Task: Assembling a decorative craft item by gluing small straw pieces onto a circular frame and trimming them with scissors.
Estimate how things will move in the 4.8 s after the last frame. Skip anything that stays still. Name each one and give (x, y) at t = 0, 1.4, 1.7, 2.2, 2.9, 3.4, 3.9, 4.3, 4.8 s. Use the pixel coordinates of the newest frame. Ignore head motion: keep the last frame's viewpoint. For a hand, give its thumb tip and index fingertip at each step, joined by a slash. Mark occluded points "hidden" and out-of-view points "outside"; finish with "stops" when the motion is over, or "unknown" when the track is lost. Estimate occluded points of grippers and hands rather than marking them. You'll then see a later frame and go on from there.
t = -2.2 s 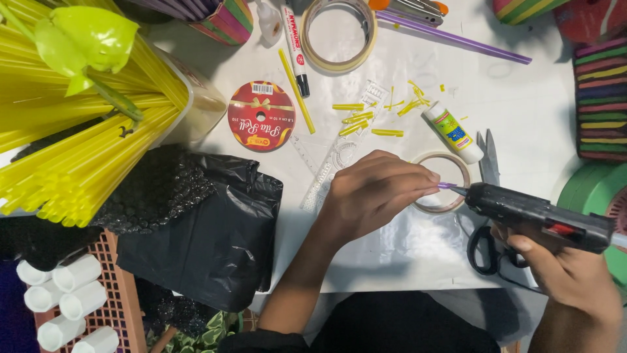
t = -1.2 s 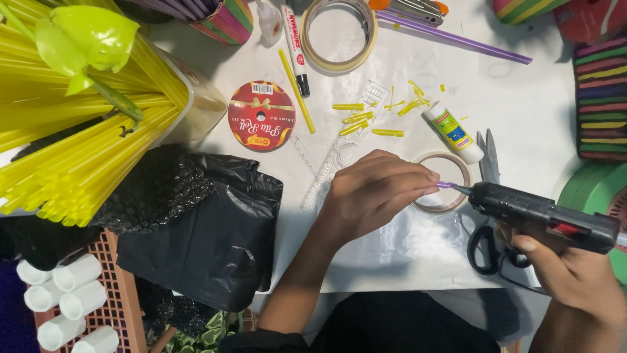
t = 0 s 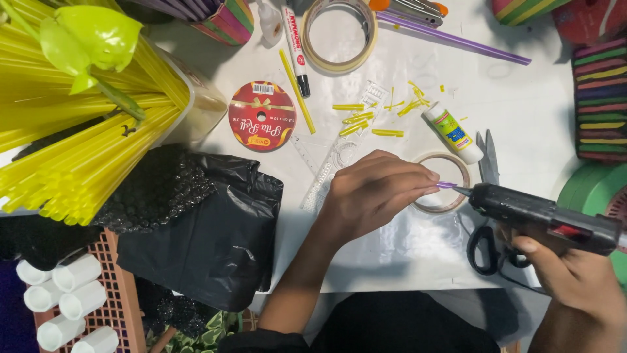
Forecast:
black hot glue gun: (545, 219) (536, 217) (543, 217) (546, 215) (572, 219) (553, 127) (542, 124) stops
fringed purple straw piece: (444, 184) (443, 186) (446, 186) (446, 186) (446, 176) (437, 161) (413, 145) (418, 148) (419, 152)
thin wire stem: hidden hidden hidden hidden hidden hidden (401, 187) (395, 185) (417, 184)
left hand: (430, 190)/(431, 182) (434, 191)/(434, 183) (433, 189)/(436, 183) (435, 189)/(436, 182) (436, 183)/(435, 174) (426, 163)/(423, 159) (399, 149)/(397, 142) (404, 152)/(406, 145) (407, 153)/(405, 147)
right hand: (523, 240)/(513, 237) (517, 239)/(505, 225) (522, 240)/(511, 237) (525, 238)/(512, 225) (564, 250)/(535, 231) (535, 143)/(533, 158) (520, 170)/(546, 153) (396, 186)/(406, 185) (457, 212)/(453, 209)

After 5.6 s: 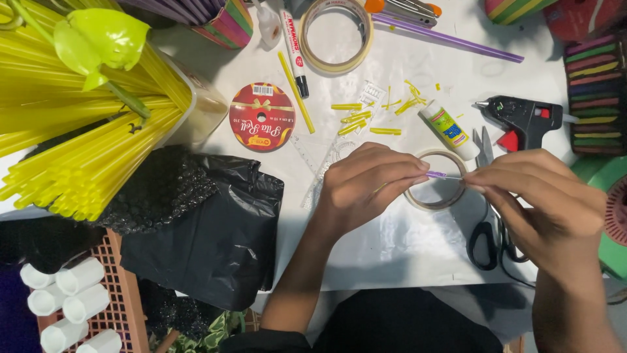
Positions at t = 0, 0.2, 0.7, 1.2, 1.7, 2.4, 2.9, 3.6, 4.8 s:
fringed purple straw piece: (434, 175) (436, 175) (436, 176) (437, 175) (437, 175) (444, 179) (446, 185) (433, 187) (435, 192)
thin wire stem: (454, 177) (454, 179) (452, 178) (451, 176) (451, 176) (466, 179) (468, 184) (469, 186) (466, 188)
left hand: (422, 178)/(421, 170) (424, 179)/(422, 170) (425, 178)/(423, 172) (423, 177)/(422, 171) (421, 176)/(423, 171) (427, 176)/(429, 177) (429, 180)/(434, 187) (439, 193)/(437, 177) (436, 195)/(442, 185)
right hand: (476, 184)/(473, 179) (473, 183)/(468, 178) (473, 182)/(468, 179) (468, 182)/(464, 179) (465, 183)/(460, 180) (448, 184)/(456, 173) (450, 187)/(458, 183) (449, 189)/(453, 186) (441, 195)/(447, 188)

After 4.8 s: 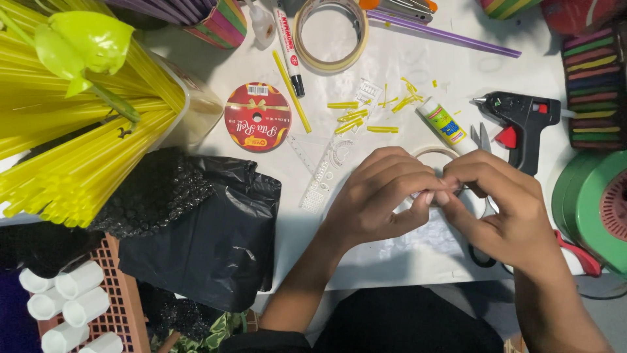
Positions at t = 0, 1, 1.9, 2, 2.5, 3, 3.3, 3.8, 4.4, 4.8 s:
fringed purple straw piece: (431, 190) (430, 189) (420, 187) (419, 184) (422, 184) (421, 181) (425, 183) (420, 181) (432, 175) (426, 164)
thin wire stem: (460, 188) (460, 186) (455, 186) (451, 186) (443, 185) (443, 183) (443, 184) (445, 184) hidden hidden
left hand: (432, 193)/(438, 184) (432, 191)/(440, 184) (433, 187)/(436, 180) (430, 185)/(434, 179) (431, 183)/(434, 180) (430, 182)/(431, 178) (427, 194)/(426, 164) (432, 180)/(429, 175) (420, 180)/(416, 157) (441, 173)/(432, 163)
right hand: (438, 194)/(444, 186) (440, 191)/(444, 184) (438, 191)/(450, 174) (435, 191)/(448, 180) (446, 187)/(448, 181) (439, 187)/(447, 180) (446, 185)/(449, 178) (436, 188)/(451, 176) (440, 180)/(444, 177) (436, 178)/(436, 171)

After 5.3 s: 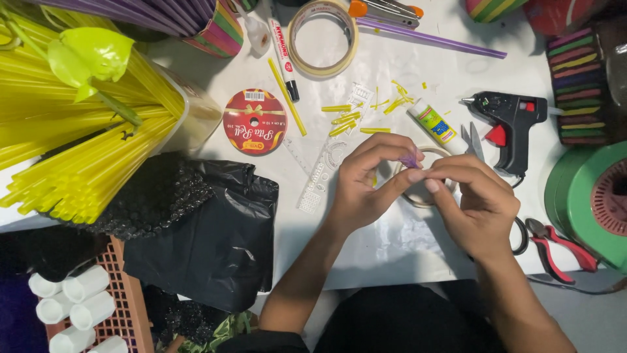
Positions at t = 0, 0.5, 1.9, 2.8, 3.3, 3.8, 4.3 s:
fringed purple straw piece: (409, 162) (408, 158) (413, 152) (416, 147) (407, 147) stops
right hand: (428, 180)/(429, 175) (420, 178)/(421, 175) (424, 166)/(422, 169) (420, 175)/(421, 170) (415, 170)/(416, 167) (413, 168)/(417, 166) (414, 166)/(415, 165)

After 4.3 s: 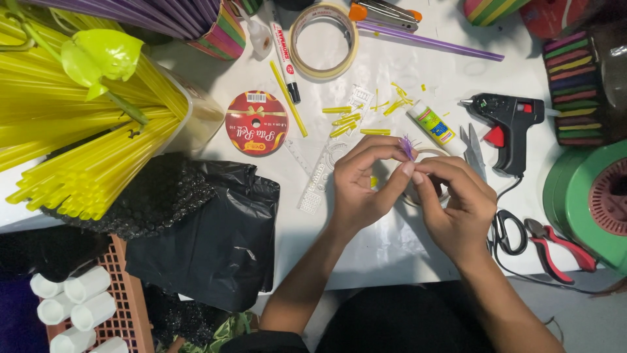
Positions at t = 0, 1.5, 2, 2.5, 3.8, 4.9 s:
fringed purple straw piece: (407, 148) (431, 175) (439, 185) (452, 188) (440, 214) (437, 206)
thin wire stem: hidden (415, 225) (411, 228) (418, 201) (408, 210) (406, 208)
yellow straw flower: (372, 181) (372, 181) (372, 192) (390, 212) (388, 209) (387, 208)
left hand: (415, 164)/(407, 161) (354, 188)/(368, 169) (370, 199)/(377, 174) (393, 221)/(396, 189) (391, 217)/(391, 189) (390, 217)/(391, 189)
right hand: (413, 166)/(415, 165) (420, 215)/(419, 193) (424, 209)/(421, 195) (422, 199)/(436, 200) (413, 212)/(422, 209) (415, 209)/(422, 205)

